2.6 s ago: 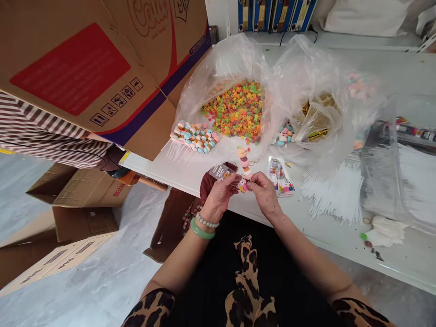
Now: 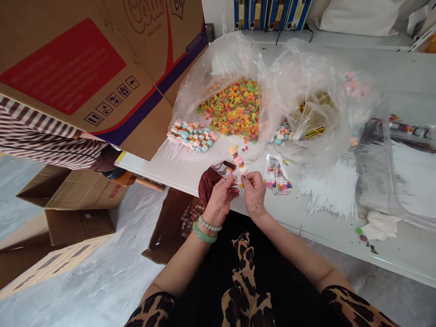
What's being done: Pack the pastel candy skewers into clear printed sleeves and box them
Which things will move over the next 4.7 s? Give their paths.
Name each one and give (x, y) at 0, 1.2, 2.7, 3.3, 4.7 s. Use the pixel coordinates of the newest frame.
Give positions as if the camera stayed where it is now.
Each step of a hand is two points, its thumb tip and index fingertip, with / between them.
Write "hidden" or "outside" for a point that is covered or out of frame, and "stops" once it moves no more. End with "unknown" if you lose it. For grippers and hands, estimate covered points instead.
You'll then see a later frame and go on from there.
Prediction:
pink and peach candy skewer: (238, 160) (242, 182) (234, 180) (233, 182) (226, 171)
clear printed sleeve: (228, 174) (217, 171) (229, 174) (226, 175) (224, 170)
left hand: (234, 174)/(234, 177) (214, 167)/(216, 169) (238, 181)/(235, 180) (235, 177)/(236, 183) (238, 184)/(232, 177)
right hand: (243, 178)/(246, 183) (261, 197)/(258, 201) (244, 192)/(243, 196) (246, 191)/(241, 193) (240, 195)/(241, 196)

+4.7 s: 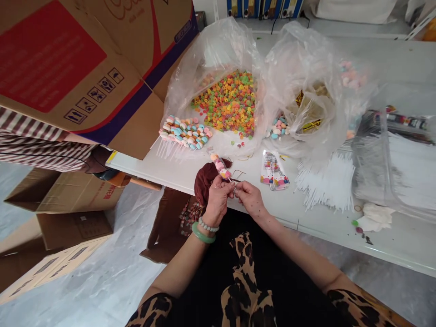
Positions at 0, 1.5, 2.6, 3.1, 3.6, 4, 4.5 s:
pink and peach candy skewer: (222, 169) (230, 168) (228, 173) (217, 179) (212, 179) (217, 184) (235, 176)
clear printed sleeve: (221, 167) (229, 167) (227, 171) (214, 177) (211, 176) (218, 182) (236, 175)
left hand: (235, 181)/(229, 174) (233, 179)/(235, 183) (236, 185)/(237, 183) (233, 186)/(236, 183) (220, 189)/(219, 195) (217, 193)/(217, 198) (232, 191)/(229, 198)
right hand: (237, 193)/(238, 194) (244, 187)/(238, 181) (232, 189)/(235, 193) (231, 192)/(231, 191) (241, 175)/(237, 177) (249, 164)/(246, 166) (232, 190)/(231, 195)

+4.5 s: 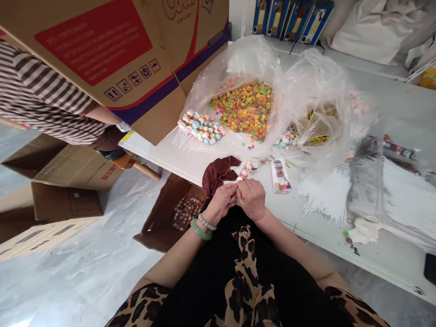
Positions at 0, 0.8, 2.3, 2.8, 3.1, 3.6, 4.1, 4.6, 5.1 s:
pink and peach candy skewer: (245, 173) (243, 212) hidden hidden hidden hidden hidden hidden hidden
clear printed sleeve: (245, 172) (244, 212) hidden hidden hidden hidden hidden hidden hidden
clear printed sleeve: (260, 163) (260, 163) (253, 155) (248, 175) (234, 182) (193, 174) (191, 168) (203, 164) (214, 165)
blue, white and peach candy skewer: hidden hidden hidden hidden hidden (211, 140) (222, 156) (236, 177) (242, 175)
left hand: (241, 185)/(236, 191) (229, 209)/(228, 212) (184, 207)/(183, 209) (240, 168)/(244, 177) (234, 181)/(234, 181) (195, 166)/(192, 171) (194, 166)/(192, 170) (205, 161)/(202, 165) (219, 164)/(218, 165)

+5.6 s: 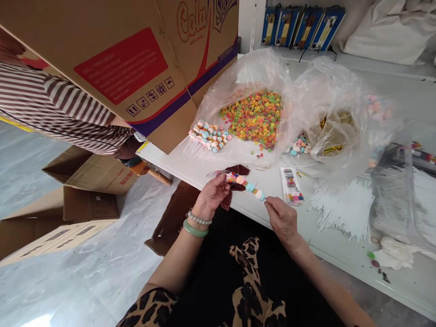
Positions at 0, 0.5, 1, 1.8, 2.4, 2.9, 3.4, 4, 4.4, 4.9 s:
clear printed sleeve: (221, 175) (224, 176) (226, 177) (233, 178) (234, 175) (230, 180) (228, 179) (232, 182) (234, 182) (237, 184)
blue, white and peach candy skewer: (248, 186) (248, 186) (248, 189) (245, 191) (243, 190) (242, 192) (242, 193) (242, 190) stops
left hand: (226, 175)/(224, 175) (228, 175)/(227, 176) (232, 176)/(232, 179) (238, 181)/(239, 182) (240, 183)/(240, 184) (232, 176)/(235, 175) (233, 177)/(233, 175) (238, 181)/(237, 179) (242, 183)/(242, 183) (244, 183)/(244, 184)
right hand: (269, 204)/(264, 204) (270, 206)/(263, 205) (269, 208)/(263, 206) (263, 207)/(257, 208) (251, 205)/(253, 206) (253, 203)/(254, 205) (255, 207)/(256, 207) (254, 203)/(255, 206) (251, 203)/(250, 207) (250, 201)/(252, 208)

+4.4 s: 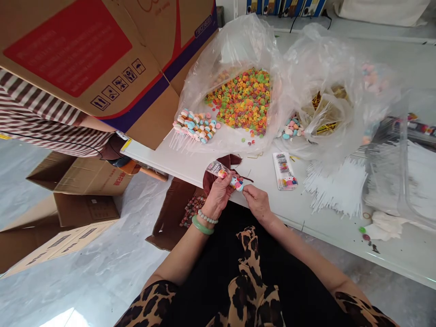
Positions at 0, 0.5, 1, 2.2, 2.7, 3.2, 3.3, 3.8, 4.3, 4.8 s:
clear printed sleeve: (224, 174) (228, 174) (228, 172) (235, 170) (231, 173) (227, 169) (229, 169) (225, 175) (237, 165) (234, 164)
blue, white and peach candy skewer: (232, 180) (232, 179) (231, 175) (236, 172) (232, 175) (229, 171) (230, 171) (226, 176) (237, 167) (235, 167)
left hand: (232, 173)/(233, 173) (234, 173)/(235, 174) (240, 176)/(238, 174) (238, 183)/(240, 182) (236, 186)/(237, 190) (233, 185)/(234, 187) (233, 185)/(234, 188) (241, 186)/(238, 187) (239, 177)/(236, 180) (239, 174)/(235, 177)

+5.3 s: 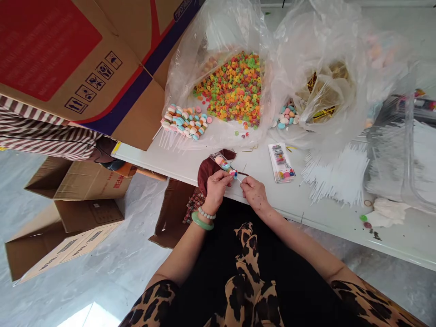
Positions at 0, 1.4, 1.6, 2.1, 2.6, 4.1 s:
clear printed sleeve: (224, 164) (232, 164) (232, 167) (233, 171) (229, 172) (227, 176)
blue, white and peach candy skewer: (226, 166) (233, 167) (233, 169) (234, 173) (231, 174) (228, 178)
left hand: (234, 175)/(231, 180) (239, 181)/(235, 183) (236, 181)/(235, 182) (236, 185)/(237, 184) (237, 188)/(234, 190) (235, 184)/(234, 188)
right hand: (242, 184)/(241, 189) (237, 178)/(239, 184) (236, 182)/(239, 188) (238, 186)/(239, 191) (237, 188)/(241, 194) (241, 194)/(241, 197)

